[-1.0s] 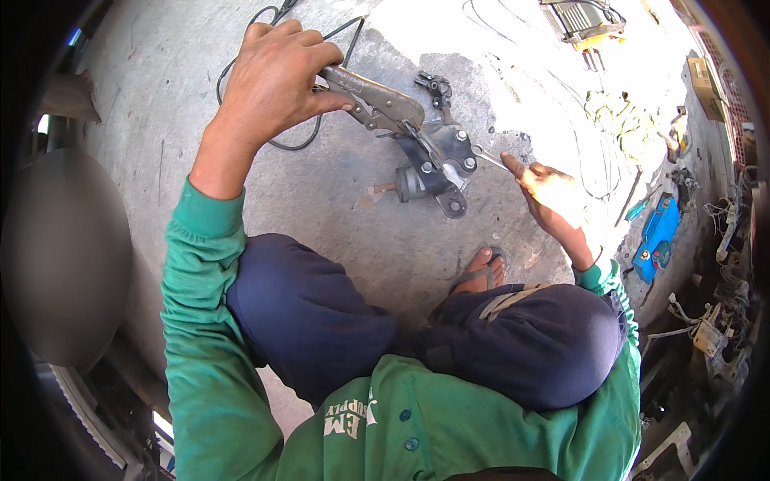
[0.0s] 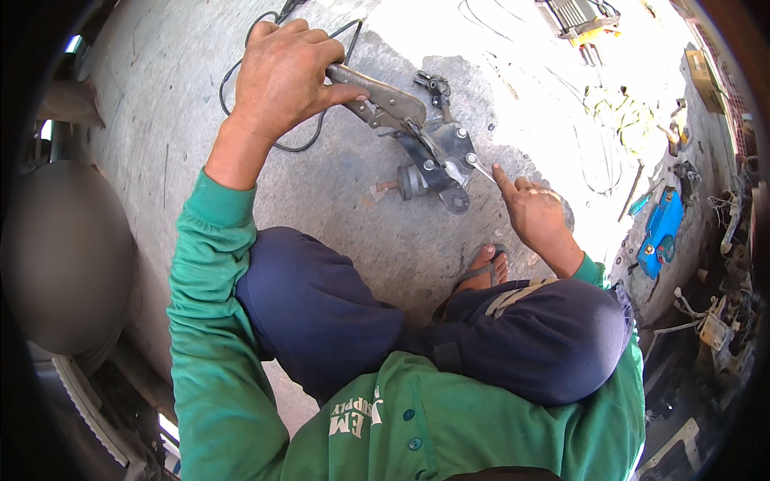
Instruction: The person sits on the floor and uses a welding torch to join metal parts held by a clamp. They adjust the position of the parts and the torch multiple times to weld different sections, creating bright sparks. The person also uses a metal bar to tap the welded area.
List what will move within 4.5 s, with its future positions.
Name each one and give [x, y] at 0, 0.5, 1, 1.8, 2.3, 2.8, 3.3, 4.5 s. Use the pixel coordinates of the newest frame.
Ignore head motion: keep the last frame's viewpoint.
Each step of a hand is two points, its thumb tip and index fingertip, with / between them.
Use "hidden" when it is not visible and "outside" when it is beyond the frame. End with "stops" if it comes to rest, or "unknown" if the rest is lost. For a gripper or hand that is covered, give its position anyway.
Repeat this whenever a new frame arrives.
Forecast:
locking pliers: [383, 101] [379, 113] [381, 111] [347, 172] [347, 172] [347, 172] [347, 172] [340, 135]
silver wrench: [493, 179] [497, 180] [514, 150] [562, 131] [625, 193] [525, 177] [512, 147] [538, 196]
dark metal mount bracket with bolts: [438, 164] [439, 163] [438, 161] [438, 164] [438, 164] [438, 164] [438, 164] [421, 161]
left hand: [354, 95]/[333, 63] [358, 92]/[335, 60] [351, 94]/[331, 61] outside unknown
right hand: [517, 201]/[502, 163] [516, 200]/[506, 164] [529, 153]/[532, 149] [553, 138]/[562, 134] [618, 201]/[624, 190] [529, 175]/[521, 169] [518, 138]/[510, 142] [546, 214]/[549, 201]

